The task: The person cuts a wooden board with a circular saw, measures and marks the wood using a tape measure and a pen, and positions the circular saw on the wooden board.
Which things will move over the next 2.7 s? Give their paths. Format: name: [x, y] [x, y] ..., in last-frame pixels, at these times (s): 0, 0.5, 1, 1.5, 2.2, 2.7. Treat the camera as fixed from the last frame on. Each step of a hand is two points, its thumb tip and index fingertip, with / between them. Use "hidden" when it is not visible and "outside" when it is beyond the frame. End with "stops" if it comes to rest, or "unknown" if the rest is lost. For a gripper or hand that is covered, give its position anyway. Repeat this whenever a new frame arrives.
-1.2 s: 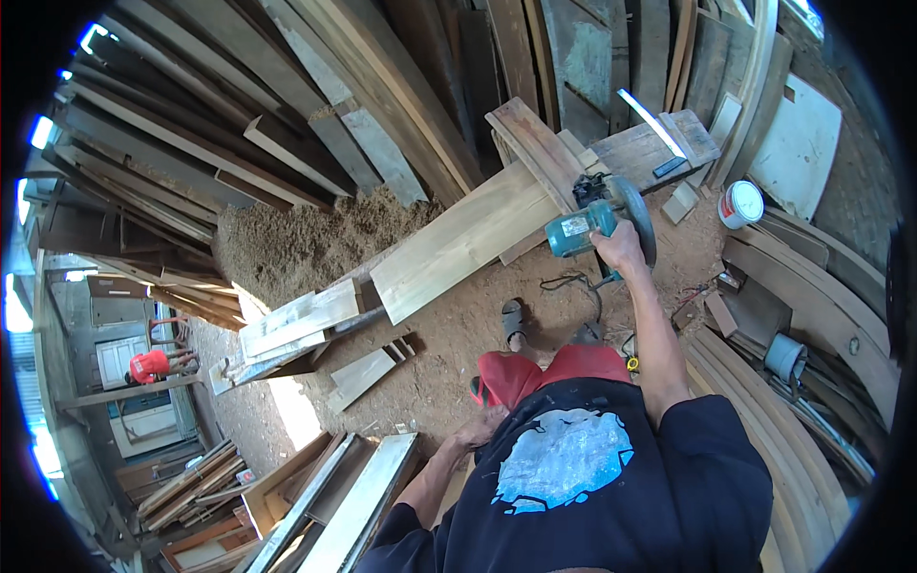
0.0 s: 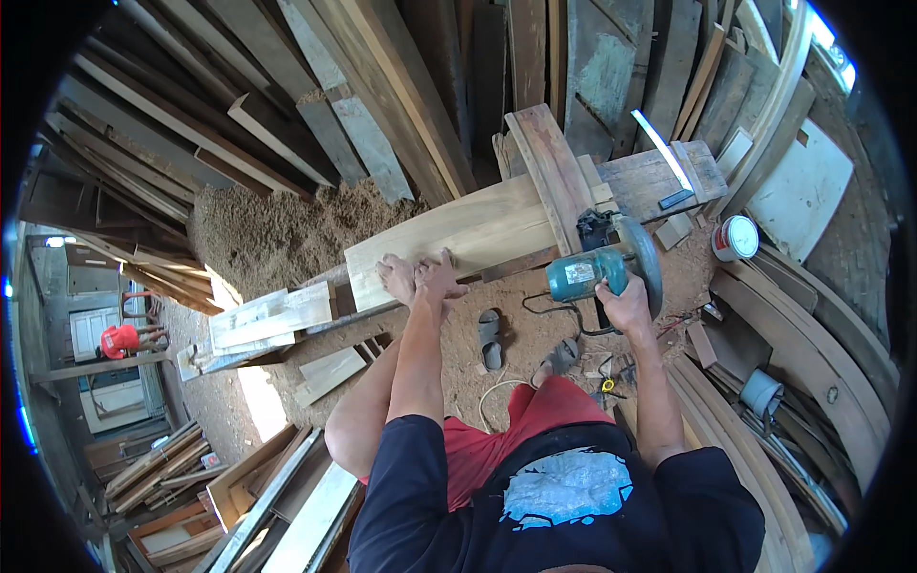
teal circular saw: [605, 269] [604, 272] [648, 311] [637, 314] [638, 294] [613, 278]
left hand: [466, 291]/[445, 250] [518, 274]/[544, 254] stops
right hand: [600, 287]/[606, 283] [600, 294]/[607, 281] [642, 332]/[651, 321] [633, 334]/[641, 322] [632, 317]/[640, 304] [608, 300]/[617, 289]

